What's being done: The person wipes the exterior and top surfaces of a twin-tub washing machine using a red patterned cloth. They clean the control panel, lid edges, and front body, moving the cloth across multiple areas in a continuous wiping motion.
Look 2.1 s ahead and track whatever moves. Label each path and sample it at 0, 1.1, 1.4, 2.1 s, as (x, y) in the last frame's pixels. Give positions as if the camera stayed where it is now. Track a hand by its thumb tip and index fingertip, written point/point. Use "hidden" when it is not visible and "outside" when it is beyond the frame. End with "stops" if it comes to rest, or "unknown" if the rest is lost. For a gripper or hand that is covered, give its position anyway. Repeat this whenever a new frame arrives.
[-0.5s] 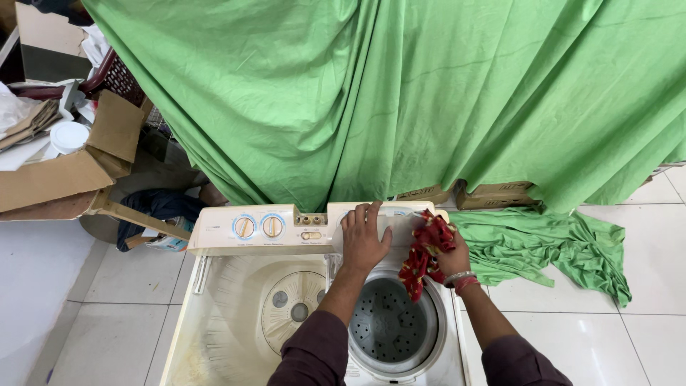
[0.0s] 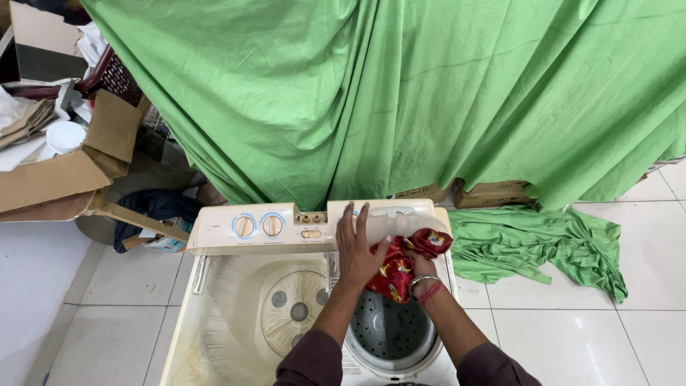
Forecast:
red patterned cloth: (405, 261) (382, 225) (368, 228) (402, 244)
translucent round spin tub lid: (402, 228) (390, 234) (381, 235) (388, 231)
left hand: (388, 240)/(365, 206) (390, 228)/(375, 192) (369, 228)/(354, 203) (388, 247)/(386, 241)
right hand: (406, 251)/(402, 248) (404, 213)/(407, 209) (376, 204)/(386, 201) (420, 262)/(434, 234)

